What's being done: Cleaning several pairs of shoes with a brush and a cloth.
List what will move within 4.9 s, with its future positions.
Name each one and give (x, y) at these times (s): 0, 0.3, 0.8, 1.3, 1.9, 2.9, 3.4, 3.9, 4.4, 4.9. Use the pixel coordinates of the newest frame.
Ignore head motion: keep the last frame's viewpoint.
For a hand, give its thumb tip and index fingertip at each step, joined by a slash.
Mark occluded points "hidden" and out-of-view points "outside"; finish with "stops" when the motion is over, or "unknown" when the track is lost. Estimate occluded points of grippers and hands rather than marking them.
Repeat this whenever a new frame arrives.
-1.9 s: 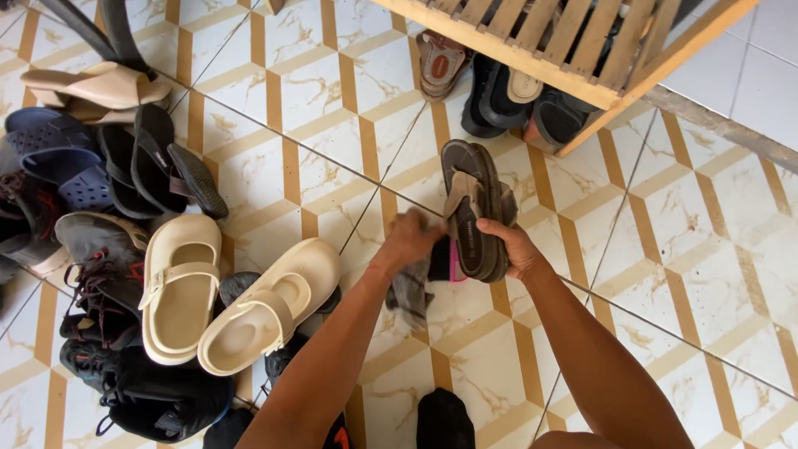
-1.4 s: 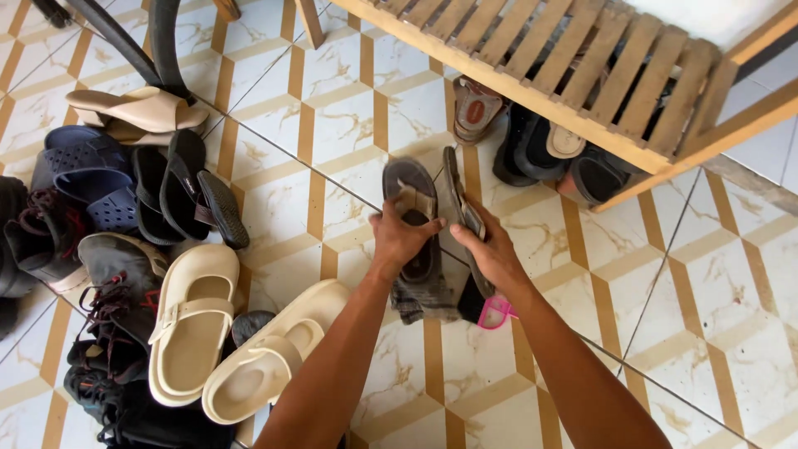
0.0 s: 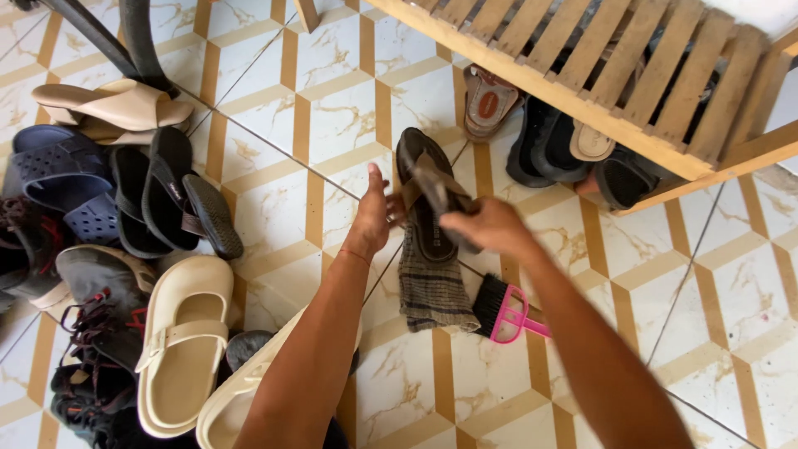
brown flip-flop with tan strap: (426, 210) (426, 210) (426, 210) (404, 207) (413, 197) (441, 165) (449, 174) (482, 166) (456, 141) (458, 135)
brown flip-flop with tan strap: (443, 197) (427, 177) (422, 182) (425, 187) (428, 188) (439, 139) (446, 168) (481, 161) (454, 142) (457, 136)
stacked pair of tan sandals: (489, 104) (489, 104) (489, 104) (489, 104) (480, 110) (485, 114) (467, 118) (482, 113) (465, 122) (471, 111)
left hand: (370, 164)/(390, 175) (338, 157)/(366, 161) (419, 246)/(422, 234) (409, 222)/(395, 219) (417, 201)/(409, 198) (432, 150)/(416, 131) (439, 110)/(451, 113) (485, 118)/(472, 90) (483, 87)/(485, 82) (493, 67)/(497, 77)
right hand: (443, 229)/(464, 217) (487, 204)/(468, 141) (450, 167)/(447, 152) (452, 174)/(449, 149) (480, 124)/(485, 143) (485, 122)/(485, 122) (463, 141)/(485, 145) (455, 156)/(505, 146) (438, 145)/(494, 119) (464, 146)/(513, 114)

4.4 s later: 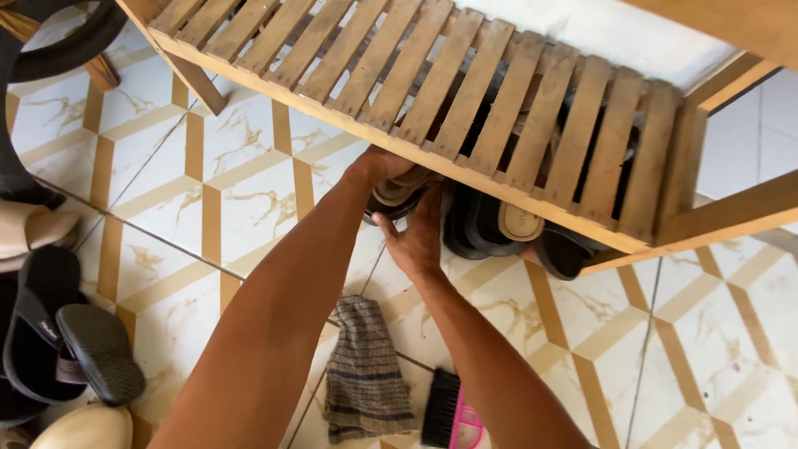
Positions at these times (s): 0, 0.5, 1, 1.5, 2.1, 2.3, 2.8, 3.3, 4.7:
gray plaid cloth: (365, 372) (365, 372) (365, 372) (365, 372) (365, 372) (365, 372) (391, 389) (399, 389) (387, 405)
pink hand brush: (459, 417) (459, 417) (459, 417) (459, 417) (459, 417) (459, 417) (473, 429) (319, 231) (376, 285)
brown flip-flop with tan strap: (393, 212) (395, 204) (398, 207) (402, 201) (411, 200) stops
brown flip-flop with tan strap: (397, 205) (399, 197) (401, 199) (405, 191) (413, 188) stops
stacked pair of tan sandals: (401, 186) (407, 172) (410, 175) (409, 171) (409, 168) (417, 167) stops
left hand: (419, 143)/(423, 135) (424, 125)/(433, 131) (421, 133)/(426, 132) (419, 148)/(419, 143) (387, 157)/(364, 146) (386, 245)/(356, 209) (358, 365)/(361, 359) (350, 377)/(339, 364) (354, 399)/(339, 371)
right hand: (371, 220)/(432, 184) (405, 212)/(453, 175) (378, 214)/(455, 176) (380, 204)/(451, 174) (380, 208)/(451, 175) (413, 220)/(454, 193) outside/(507, 425) (358, 253)/(337, 232) (414, 308)/(403, 293)

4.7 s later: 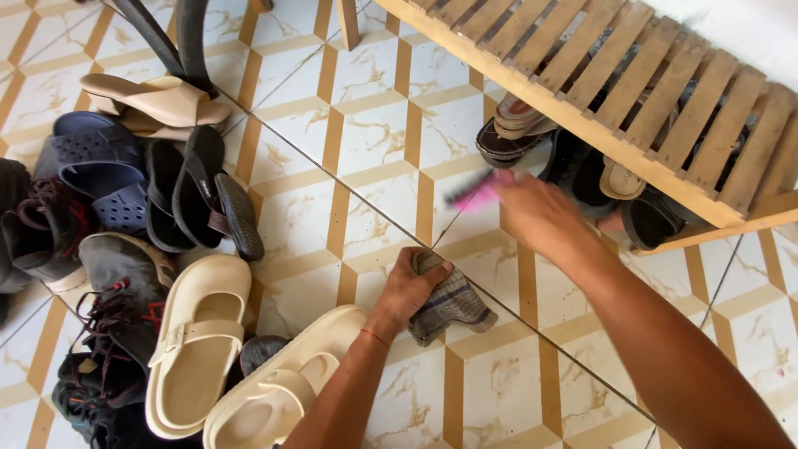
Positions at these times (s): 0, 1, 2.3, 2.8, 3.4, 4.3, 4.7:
gray plaid cloth: (449, 302) (478, 321) (455, 336) (450, 384) (419, 277) (439, 329) (424, 302)
pink hand brush: (475, 192) (512, 179) (419, 166) (507, 321) (547, 283) (458, 238) (458, 238)
cream clog with strap: (287, 387) (287, 387) (287, 387) (287, 387) (287, 387) (263, 412) outside
left hand: (449, 264)/(429, 253) (479, 271)/(458, 257) (452, 300)/(431, 275) (454, 359)/(449, 316) (415, 269)/(384, 244) (356, 349)/(354, 320) (161, 374)/(162, 345)
right hand: (514, 205)/(501, 198) (543, 204)/(522, 196) (445, 176)/(441, 175) (498, 280)/(512, 285) (548, 251)/(550, 246) (416, 318)/(424, 288) (315, 328)/(312, 293)

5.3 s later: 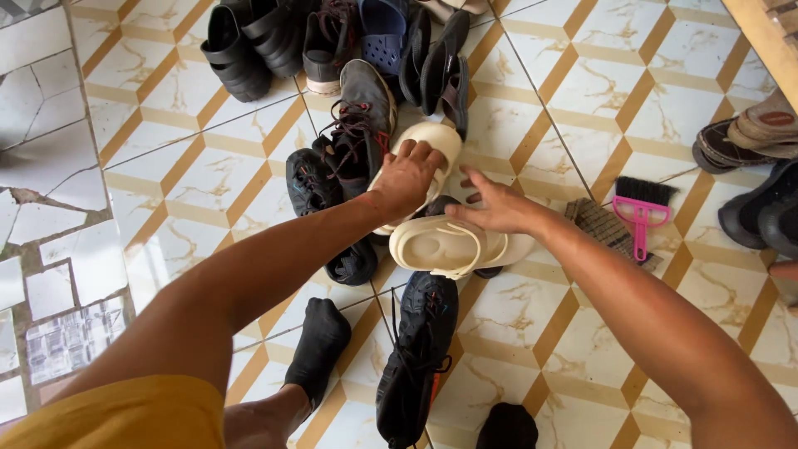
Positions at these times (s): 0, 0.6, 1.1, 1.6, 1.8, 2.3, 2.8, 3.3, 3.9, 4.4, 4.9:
cream clog with strap: (420, 168) (447, 226) stops
black sneaker with orange accent: (327, 215) (325, 217) (314, 186) (315, 125) (311, 117) (444, 95) (557, 153) (575, 120) (552, 129) (547, 105) (522, 120)
gray sneaker with red stripes: (360, 125) (360, 125) (366, 127) (367, 121) (360, 118) (498, 106) (591, 177) (612, 151) (611, 136) (602, 141) (501, 8)
left hand: (422, 191)/(440, 161) (371, 206)/(345, 192) (335, 258)/(364, 215) (347, 200)/(334, 162) (339, 169)/(337, 152) (450, 172)/(451, 149) (529, 201)/(542, 183) (518, 228)/(545, 193) (512, 180)/(535, 156) (494, 129)/(526, 100) (378, 85)/(388, 58)
right hand: (447, 215)/(465, 167) (375, 185)/(376, 144) (363, 193)/(374, 169) (363, 186)/(371, 169) (359, 176)/(368, 158) (478, 187)/(495, 163) (549, 221)/(567, 211) (554, 278)/(570, 246) (545, 206)/(572, 198) (547, 211)/(583, 207) (421, 99)/(439, 59)

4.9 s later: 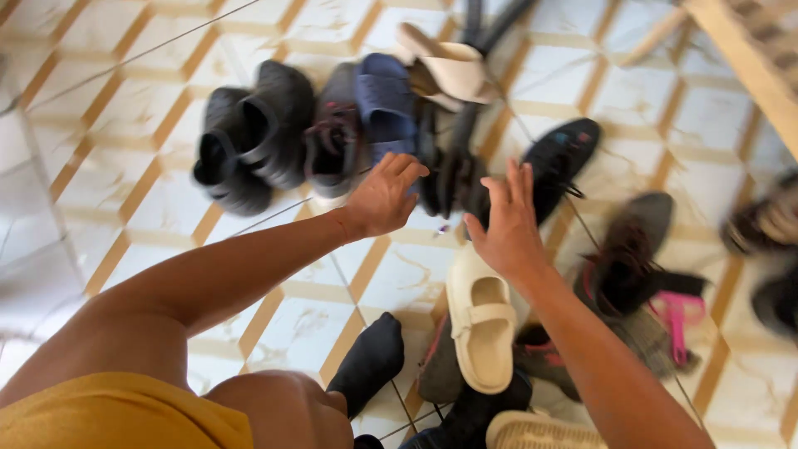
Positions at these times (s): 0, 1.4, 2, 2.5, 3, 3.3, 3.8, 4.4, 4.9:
gray plaid cloth: (648, 343) (648, 343) (648, 343) (648, 343) (648, 343) (667, 363) (683, 373) (785, 434) (691, 403)
gray sneaker with red stripes: (626, 253) (626, 253) (746, 271) (720, 284) (721, 291) (722, 288) (687, 286) (681, 276) (719, 302)
gray sneaker with red stripes: (334, 135) (641, 144) (664, 214) (652, 213) (667, 238) (663, 251) stops
left hand: (415, 200)/(425, 172) (618, 253)/(617, 228) (637, 261)/(630, 240) (619, 257)/(617, 237) (634, 298)/(641, 274) (660, 346)/(685, 330) (656, 353)/(647, 334) (688, 276)/(663, 279) (703, 276)/(717, 280)
right hand: (469, 220)/(488, 181) (587, 242)/(621, 225) (641, 298)/(705, 272) (635, 303)/(654, 322) (646, 315)/(673, 321) (670, 366)/(698, 363) (679, 379)/(683, 371) (781, 406)/(762, 387) (689, 368)/(708, 383)

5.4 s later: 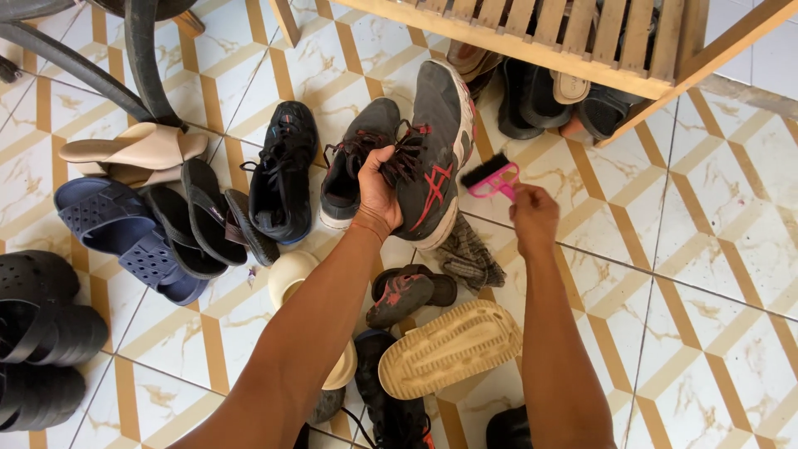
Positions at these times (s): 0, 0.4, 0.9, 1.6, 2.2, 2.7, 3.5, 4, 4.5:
pink hand brush: (493, 178) (517, 134) (532, 146) (491, 177) (487, 171) (499, 174) (503, 173) (479, 176) (479, 175)
gray sneaker with red stripes: (433, 152) (435, 151) (431, 166) (419, 205) (420, 201) (429, 195) (426, 187) (428, 192) (423, 196)
left hand: (390, 147)/(418, 140) (407, 149)/(430, 144) (414, 165)/(436, 162) (446, 238)/(442, 237) (436, 251)/(439, 239) (447, 235)/(442, 231) (449, 233)/(437, 230) (444, 237)/(438, 235) (455, 243)/(439, 245)
right hand: (519, 187)/(513, 189) (587, 129)/(578, 140) (532, 132)/(537, 116) (513, 144)/(508, 137) (489, 157)/(497, 160) (484, 179)/(469, 169) (509, 166)/(506, 159) (484, 163)/(485, 162) (491, 148)/(495, 155)

